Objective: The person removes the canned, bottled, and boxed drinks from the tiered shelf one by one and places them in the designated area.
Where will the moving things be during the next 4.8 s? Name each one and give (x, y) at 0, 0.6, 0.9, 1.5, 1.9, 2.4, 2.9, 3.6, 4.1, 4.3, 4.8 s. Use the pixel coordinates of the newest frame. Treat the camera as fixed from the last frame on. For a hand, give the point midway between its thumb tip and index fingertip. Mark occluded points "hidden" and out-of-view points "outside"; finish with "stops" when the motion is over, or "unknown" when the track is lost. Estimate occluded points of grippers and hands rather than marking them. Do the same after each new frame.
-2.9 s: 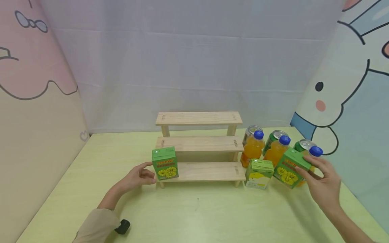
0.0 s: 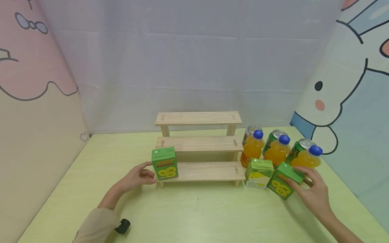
right hand: (290, 175) (279, 164) (266, 158) (229, 152) (210, 150) (187, 151) (176, 152) (166, 157) stops

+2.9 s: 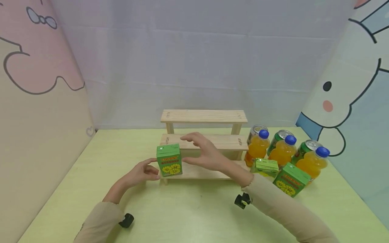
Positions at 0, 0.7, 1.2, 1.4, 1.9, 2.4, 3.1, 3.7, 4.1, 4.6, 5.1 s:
green chrysanthemum tea carton: (170, 160) (170, 160) (169, 160) (170, 160) (170, 160) (170, 160) (176, 160) (186, 159) (194, 159) (204, 159) (216, 159)
right hand: (180, 150) (171, 154) (170, 155) (169, 155) (170, 155) (170, 154) (177, 154) (187, 154) (194, 154) (206, 152) (217, 153)

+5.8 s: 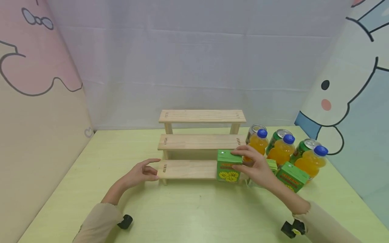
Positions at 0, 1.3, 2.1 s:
green chrysanthemum tea carton: (229, 166) (235, 185) (233, 192)
right hand: (231, 160) (238, 180) (235, 187)

